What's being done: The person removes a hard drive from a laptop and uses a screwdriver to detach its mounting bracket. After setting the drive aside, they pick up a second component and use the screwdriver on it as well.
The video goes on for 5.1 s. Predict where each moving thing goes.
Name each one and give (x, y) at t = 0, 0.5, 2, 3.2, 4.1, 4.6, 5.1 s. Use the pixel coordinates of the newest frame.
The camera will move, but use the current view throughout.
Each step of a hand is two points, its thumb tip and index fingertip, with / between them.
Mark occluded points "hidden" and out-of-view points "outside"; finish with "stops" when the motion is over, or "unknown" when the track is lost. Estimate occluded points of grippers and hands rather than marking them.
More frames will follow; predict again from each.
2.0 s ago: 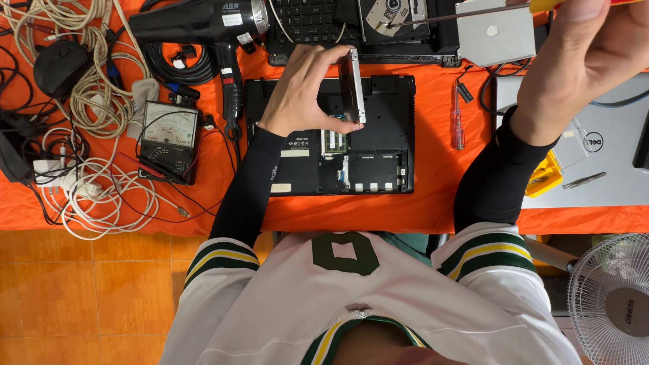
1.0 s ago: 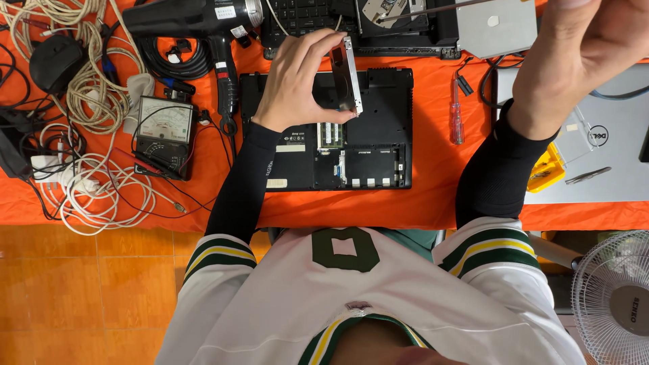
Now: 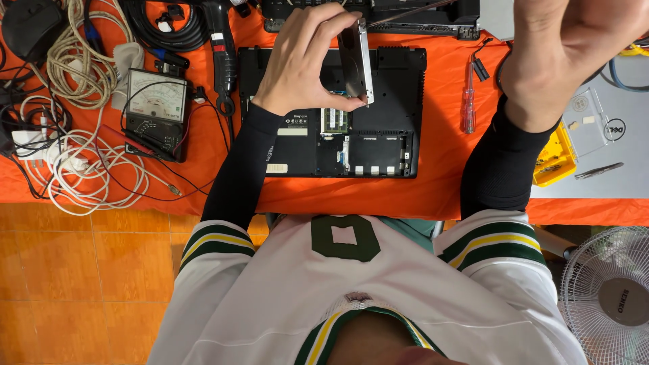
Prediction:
red and yellow screwdriver: (436, 6) (451, 2) outside outside outside outside outside
left hand: (360, 92)/(351, 18) (361, 95)/(352, 16) (361, 101)/(350, 21) (360, 104)/(351, 23) stops

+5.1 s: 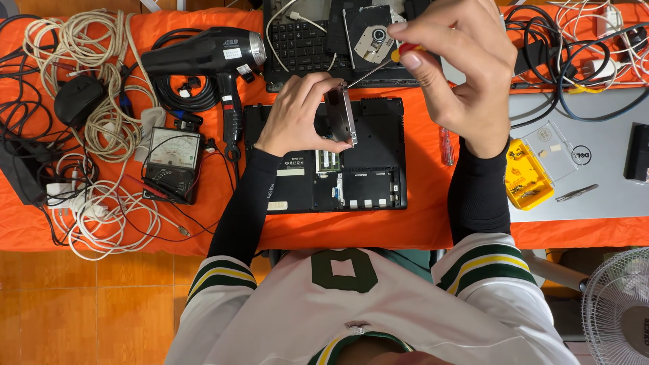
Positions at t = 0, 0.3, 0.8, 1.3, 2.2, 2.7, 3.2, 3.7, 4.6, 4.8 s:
right hand: (404, 50)/(403, 33) (414, 48)/(405, 27) (419, 48)/(411, 23) (422, 46)/(411, 26) (416, 51)/(413, 30) (420, 50)/(416, 29) (414, 45)/(417, 28) (422, 46)/(415, 24) (426, 50)/(415, 24) (424, 54)/(413, 33)

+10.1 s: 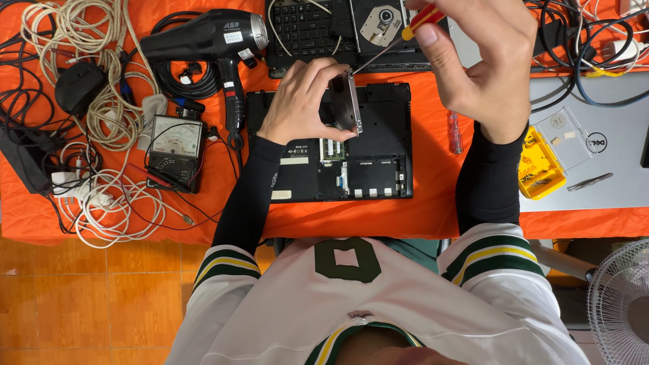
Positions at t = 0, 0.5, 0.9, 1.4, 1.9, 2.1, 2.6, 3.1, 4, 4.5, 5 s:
right hand: (429, 34)/(425, 9) (425, 37)/(435, 8) (417, 42)/(428, 14) (411, 48)/(421, 26) (414, 45)/(425, 17) (416, 43)/(427, 15) (415, 41)/(431, 11) (417, 42)/(432, 11) (423, 40)/(435, 14) (415, 43)/(426, 18) (414, 44)/(428, 18)

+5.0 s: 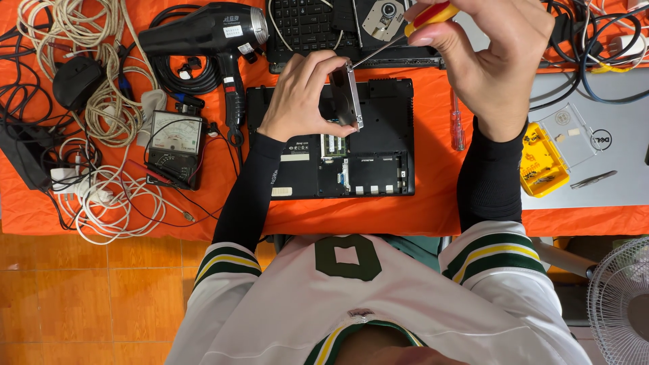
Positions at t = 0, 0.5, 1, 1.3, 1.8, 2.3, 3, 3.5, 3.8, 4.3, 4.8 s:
right hand: (417, 38)/(431, 11) (418, 38)/(433, 8) (415, 41)/(429, 12) (413, 42)/(427, 10) (412, 43)/(427, 13) (419, 35)/(423, 4) (421, 31)/(419, 6) (420, 30)/(419, 2) (422, 29)/(423, 9) stops

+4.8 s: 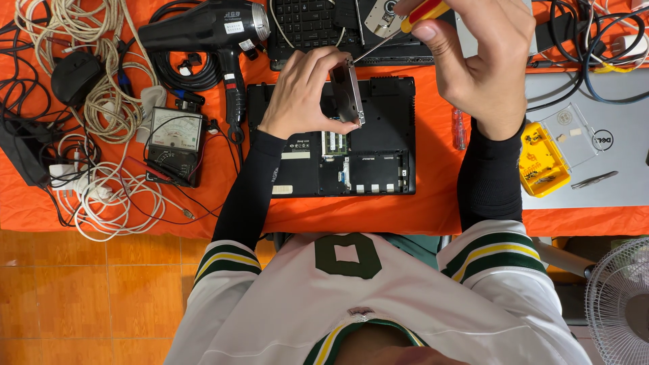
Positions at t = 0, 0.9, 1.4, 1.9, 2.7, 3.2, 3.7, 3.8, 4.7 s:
hard drive with metal bracket: (348, 93) (348, 93) (348, 94) (347, 94) (348, 93) (346, 69) (334, 58) (333, 58) (339, 65)
red and yellow screwdriver: (408, 25) (407, 25) (407, 31) (408, 30) (411, 29) hidden hidden hidden (605, 201)
left hand: (356, 125)/(341, 54) (356, 125)/(342, 54) (356, 126)/(342, 55) (356, 126)/(343, 56) (356, 125)/(342, 54) (352, 104)/(334, 38) (345, 82)/(316, 32) (344, 82)/(316, 33) (343, 92)/(323, 35)
right hand: (427, 24)/(424, 3) (425, 27)/(430, 2) (420, 33)/outside (422, 25)/(429, 7) (430, 28)/outside outside/(563, 15) outside/(635, 39) outside (624, 218)/(640, 215)

